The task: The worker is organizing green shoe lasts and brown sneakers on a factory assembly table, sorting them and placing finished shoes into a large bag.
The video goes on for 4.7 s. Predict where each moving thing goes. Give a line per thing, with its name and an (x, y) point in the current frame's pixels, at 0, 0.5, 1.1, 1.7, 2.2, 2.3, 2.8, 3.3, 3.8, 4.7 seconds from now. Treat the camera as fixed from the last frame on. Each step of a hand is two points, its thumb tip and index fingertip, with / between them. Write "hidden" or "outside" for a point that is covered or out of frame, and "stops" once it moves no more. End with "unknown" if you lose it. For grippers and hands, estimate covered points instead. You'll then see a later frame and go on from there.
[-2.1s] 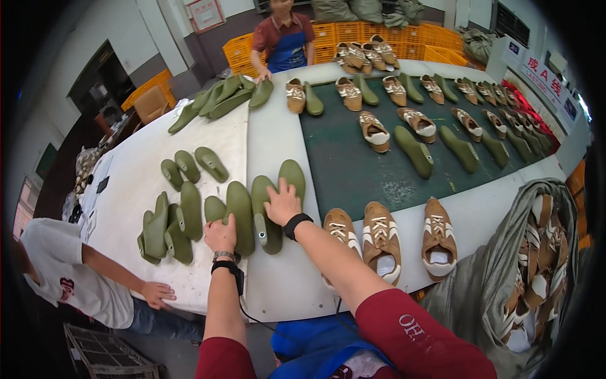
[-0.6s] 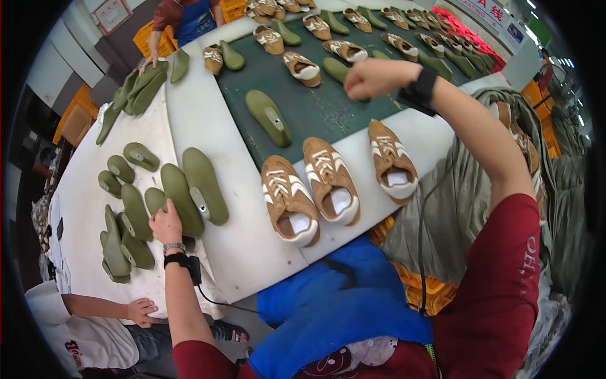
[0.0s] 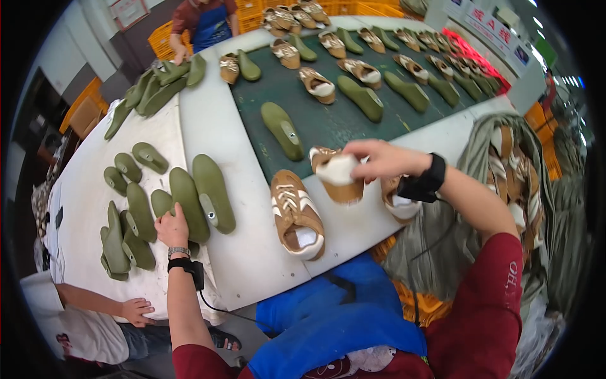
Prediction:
brown sneaker with white stripes: (337, 173) (260, 113) (269, 105) stops
brown sneaker with white stripes: hidden hidden hidden (536, 201) (549, 214) (545, 216) (486, 223) (494, 238) (465, 214) (530, 210)
left hand: (177, 206)/(170, 215) (182, 210)/(175, 218) (181, 207)/(175, 215) (181, 206)/(167, 201) (188, 205)/(169, 201) (198, 194)/(179, 184) (379, 208)/(383, 159) (445, 199)/(438, 177) (458, 231)/(458, 213) (491, 231)/(497, 209)
right hand: (351, 177)/(343, 165) (259, 132)/(263, 122) (311, 109)/(298, 106) (530, 222)/(533, 209) (570, 244)/(565, 230) (565, 251)/(563, 241) (529, 256)/(525, 236) (520, 280)/(513, 259) (509, 245)/(522, 231) (524, 259)/(532, 248)

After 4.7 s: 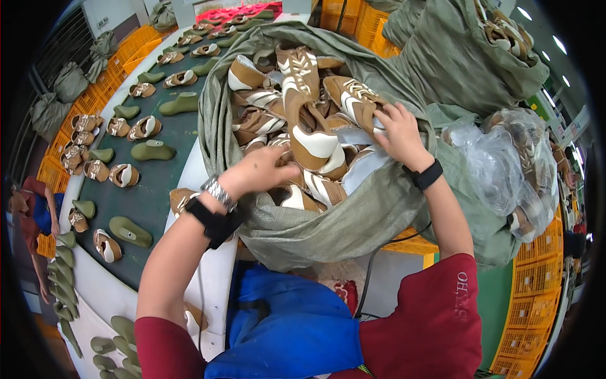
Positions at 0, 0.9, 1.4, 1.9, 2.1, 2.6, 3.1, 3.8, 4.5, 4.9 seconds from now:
brown sneaker with white stripes: (193, 318) (193, 318) (193, 318) (193, 318) (193, 318) (193, 318) (193, 318) (193, 318) (193, 318) (182, 328)
brown sneaker with white stripes: (358, 102) (333, 118) (370, 94) (312, 119) (312, 119) (312, 119) (312, 119) (312, 119) hidden hidden
brown sneaker with white stripes: hidden (312, 185) (312, 185) (307, 192) (300, 177) (341, 117) (276, 97) (215, 177) (130, 316) (143, 365)
left hand: (292, 170)/(282, 141) (268, 218)/(276, 183) (268, 217)/(265, 184) (271, 252)/(265, 253) (273, 249)/(267, 250) (271, 251)/(268, 224) (281, 185)/(258, 144) (216, 175)/(249, 161) (115, 290)/(123, 264) (129, 353)/(126, 341)
right hand: (378, 133)/(375, 115) (379, 85)/(365, 93) (433, 75)/(416, 79) (323, 194)/(320, 171) (332, 189)/(329, 177) (369, 116)/(358, 103) (314, 96)/(300, 81) (251, 174)/(223, 140) (140, 298)/(109, 302) (128, 349)/(115, 354)

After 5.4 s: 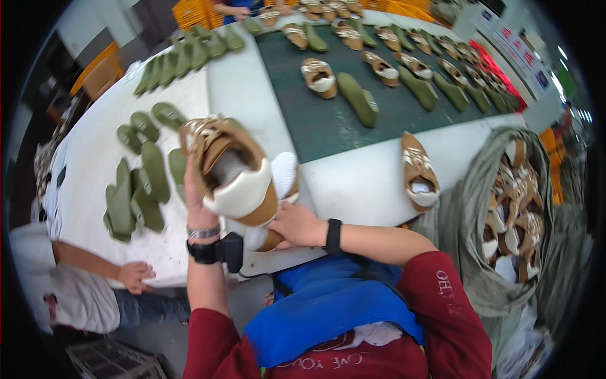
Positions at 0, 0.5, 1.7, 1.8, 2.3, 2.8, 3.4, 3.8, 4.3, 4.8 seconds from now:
green shoe last: (237, 150) (237, 150) (233, 153) (232, 153) (296, 108) (300, 105) (307, 108) stops
green shoe last: (178, 171) (178, 171) (178, 171) (178, 171) (203, 149) (204, 160) (240, 113) (236, 103) (245, 100) (246, 106)
green shoe last: (195, 182) (195, 182) (177, 172) (178, 176) (180, 167) (181, 172) (239, 150) (232, 145) (233, 133) (235, 136)
green shoe last: (169, 116) (169, 116) (169, 116) (169, 116) (169, 116) (169, 116) (169, 116) (167, 119) (205, 138) (213, 146)
brown sneaker with white stripes: (282, 194) (284, 169) (359, 164) stops
brown sneaker with white stripes: (229, 171) (273, 197) (332, 197) stops
left hand: (193, 155)/(209, 140) (252, 181)/(260, 175) (213, 189)/(199, 172) (207, 189)/(187, 172) (206, 181)/(195, 166) (201, 168)/(188, 170) (231, 123)/(219, 119) (176, 119)/(164, 113) (219, 156)/(208, 136) (168, 171)/(154, 165)
right hand: (282, 246)/(265, 221) (288, 210)/(284, 213) (233, 184)/(228, 172) (239, 176)/(232, 167) (304, 117)/(297, 110) (297, 123)/(294, 117) (243, 158)/(252, 138) (239, 159)/(256, 148) (232, 142)/(248, 135) (233, 141)/(250, 135)

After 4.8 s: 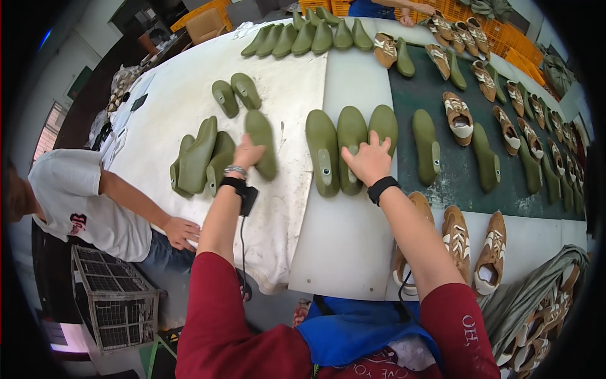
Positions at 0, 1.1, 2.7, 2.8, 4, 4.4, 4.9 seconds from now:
green shoe last: (383, 130) (394, 134) (399, 134) stops
green shoe last: (352, 147) (360, 145) (364, 139) stops
green shoe last: (261, 144) (305, 146) stops
green shoe last: (221, 161) (274, 150) (271, 139) (269, 139) (279, 148) stops
left hand: (263, 146)/(250, 133) (282, 155)/(269, 147) (290, 151)/(280, 142) (289, 151)/(279, 144) (124, 122)/(130, 91) (500, 277)/(512, 257) (481, 261)/(493, 248)
right hand: (347, 150)/(365, 150) (353, 148)/(370, 150) (356, 141)/(374, 142) (356, 141)/(373, 142) (367, 147)/(379, 136) (354, 150)/(368, 139) (351, 140)/(366, 130)

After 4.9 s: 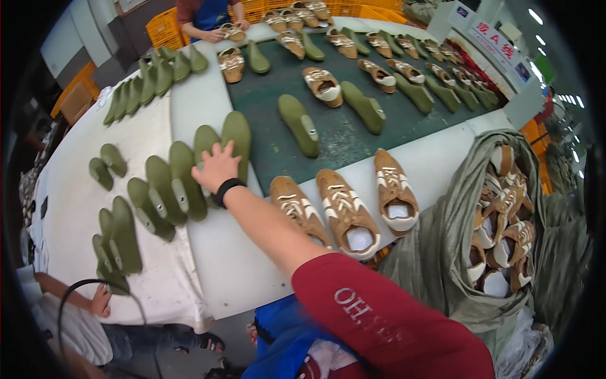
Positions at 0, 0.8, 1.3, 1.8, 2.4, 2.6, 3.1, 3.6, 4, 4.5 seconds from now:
green shoe last: (236, 142) (237, 135) (242, 152) (237, 155) (237, 155) (237, 155) (233, 161) (234, 139) stops
green shoe last: (207, 152) (211, 164) stops
green shoe last: (165, 189) (156, 181) (162, 181) (157, 186) stops
brown sneaker with white stripes: (297, 210) (297, 210) (297, 210) (300, 230) (278, 149) (273, 96) (266, 108) stops
left hand: (353, 214)/(362, 195) (196, 177)/(183, 175) (189, 182)/(184, 177) (186, 177)/(181, 173) (182, 179)/(177, 175) (186, 180)/(181, 176) (182, 180)/(177, 177) (173, 177)/(166, 188) stops
right hand: (196, 169)/(209, 154) (222, 166)/(217, 162) (230, 177)/(225, 158) (340, 272)/(334, 255) (308, 171)/(301, 158) (290, 121)/(285, 113) (223, 140)/(224, 128) (201, 176)/(216, 163) (205, 172)/(218, 161) (203, 169)/(215, 159)

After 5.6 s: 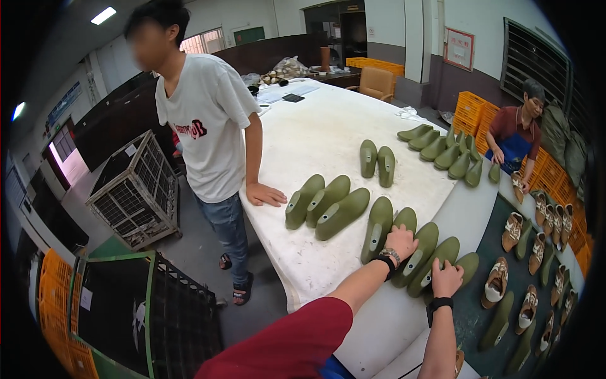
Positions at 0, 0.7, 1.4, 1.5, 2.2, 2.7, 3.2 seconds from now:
green shoe last: (343, 213) (343, 213) (346, 211) (350, 221) (357, 228) stops
green shoe last: (303, 201) (303, 201) (303, 201) (303, 201) (314, 211) (319, 195) (319, 195)
left hand: (416, 241)/(406, 237) (409, 244)/(404, 227) (339, 215)/(325, 208) (343, 225)/(327, 219) (313, 215)/(303, 203) (396, 171)/(384, 157) (382, 167)/(373, 165)

